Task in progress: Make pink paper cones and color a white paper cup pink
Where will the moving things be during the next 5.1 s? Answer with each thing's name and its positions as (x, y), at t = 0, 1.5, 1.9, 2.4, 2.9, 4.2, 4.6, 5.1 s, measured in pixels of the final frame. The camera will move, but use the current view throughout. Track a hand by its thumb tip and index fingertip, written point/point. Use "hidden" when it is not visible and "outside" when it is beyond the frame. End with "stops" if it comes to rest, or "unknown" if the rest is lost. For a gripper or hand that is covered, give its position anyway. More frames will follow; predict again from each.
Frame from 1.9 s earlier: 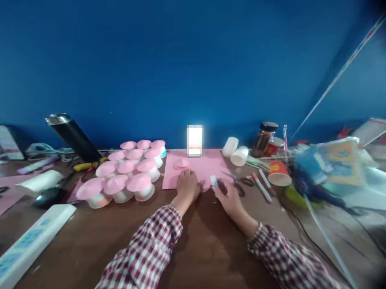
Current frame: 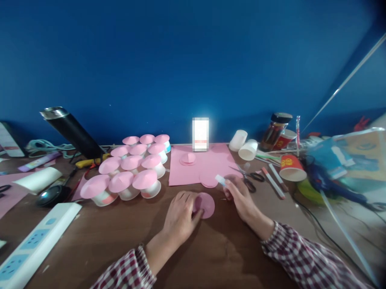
white and blue glue stick: (221, 181) (214, 185) (200, 204) (199, 205) (200, 206) (200, 204) (211, 190) (212, 199)
pink paper circle with a slit: (204, 206) (201, 201) (197, 198) (197, 198) (197, 198) (197, 198) (198, 203) (200, 202)
left hand: (200, 208)/(201, 196) (197, 204)/(199, 197) (205, 203)/(207, 201) (204, 204)/(205, 204) (204, 204)/(206, 205) (203, 203)/(206, 201) (201, 205)/(200, 191) (192, 203)/(198, 198)
right hand: (226, 180)/(224, 180) (223, 186)/(210, 178) (207, 218)/(203, 187) (203, 213)/(205, 212) (205, 214)/(207, 218) (206, 212)/(204, 219) (216, 192)/(214, 198) (212, 198)/(212, 196)

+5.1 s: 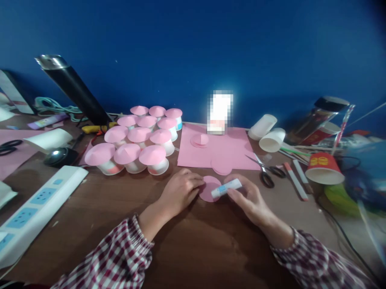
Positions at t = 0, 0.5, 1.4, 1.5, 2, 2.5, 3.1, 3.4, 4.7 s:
white and blue glue stick: (226, 189) (220, 192) (219, 193) (218, 193) (216, 195) (220, 189) (216, 199) (224, 186) (217, 193)
right hand: (228, 188)/(226, 186) (221, 195)/(220, 189) (220, 197)/(217, 191) (219, 197)/(216, 191) (216, 201)/(212, 194) (224, 189)/(221, 188) (216, 202)/(214, 200) (228, 181)/(224, 188) (217, 196)/(216, 195)

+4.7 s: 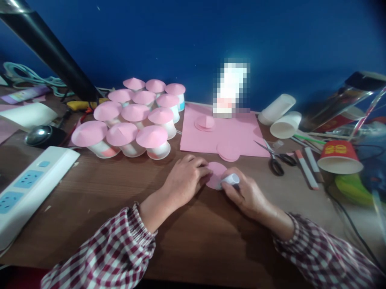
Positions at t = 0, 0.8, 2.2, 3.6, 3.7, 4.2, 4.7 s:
white and blue glue stick: (229, 181) (227, 178) (277, 147) (285, 147) stops
pink paper circle with a slit: (215, 175) (215, 175) (211, 169) (220, 156) stops
left hand: (208, 176)/(213, 173) (208, 176)/(212, 173) (212, 179)/(210, 159) (212, 161)/(211, 154) (213, 163)/(213, 163) (218, 165)/(215, 164) (221, 166)/(217, 164)
right hand: (224, 183)/(223, 182) (224, 179)/(224, 178) (277, 148)/(277, 142) (233, 161)/(232, 169) (232, 162)/(230, 170) (231, 162)/(229, 166) (231, 163)/(231, 167)

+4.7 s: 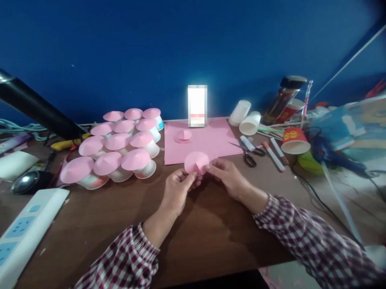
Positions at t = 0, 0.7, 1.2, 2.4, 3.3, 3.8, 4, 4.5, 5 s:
pink paper circle with a slit: (197, 163) (197, 164) (198, 163) (194, 163) (197, 168) stops
left hand: (198, 171)/(196, 171) (199, 172)/(197, 170) (198, 172)/(197, 170) (199, 172)/(193, 166) (191, 166)/(188, 157) (193, 169)/(189, 159) (196, 172)/(188, 161) stops
right hand: (205, 167)/(208, 170) (206, 167)/(210, 168) (206, 168)/(210, 168) (210, 160)/(206, 174) (203, 173)/(204, 175) (206, 168)/(206, 176) (206, 167)/(206, 175) (200, 177)/(196, 178) (201, 176)/(195, 175)

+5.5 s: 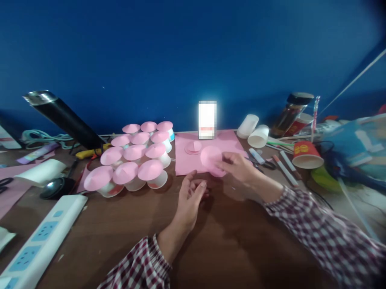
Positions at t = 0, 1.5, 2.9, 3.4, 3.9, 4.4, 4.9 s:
white and blue glue stick: (257, 157) (257, 157) (257, 155) (234, 169) (218, 182) (212, 192) (212, 194)
pink paper circle with a slit: (211, 157) (193, 146) stops
pink paper circle with a slit: (218, 170) (216, 172) (204, 198) (204, 198) (207, 192) stops
left hand: (204, 182)/(196, 172) (211, 187)/(207, 178) (196, 201)/(200, 192) (196, 202)/(201, 190) (195, 196)/(204, 187) stops
right hand: (214, 163)/(219, 167) (219, 165)/(220, 163) (256, 158)/(259, 154) (242, 170)/(236, 169) (218, 179)/(217, 181) (210, 194)/(209, 192) (208, 197)/(210, 194)

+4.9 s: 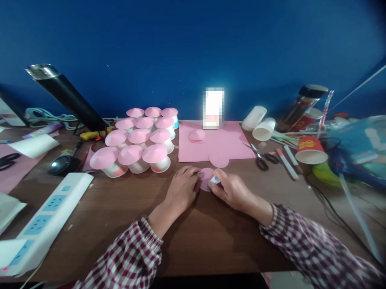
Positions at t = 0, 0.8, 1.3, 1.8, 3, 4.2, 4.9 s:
white and blue glue stick: (214, 181) (215, 177) (210, 182) (212, 183) (213, 178) (238, 162) (268, 150)
right hand: (210, 183)/(212, 180) (215, 174)/(216, 177) (207, 186)/(204, 179) (208, 186)/(209, 184) (212, 181)/(213, 177) (239, 164)/(238, 162) (271, 152)/(272, 147)

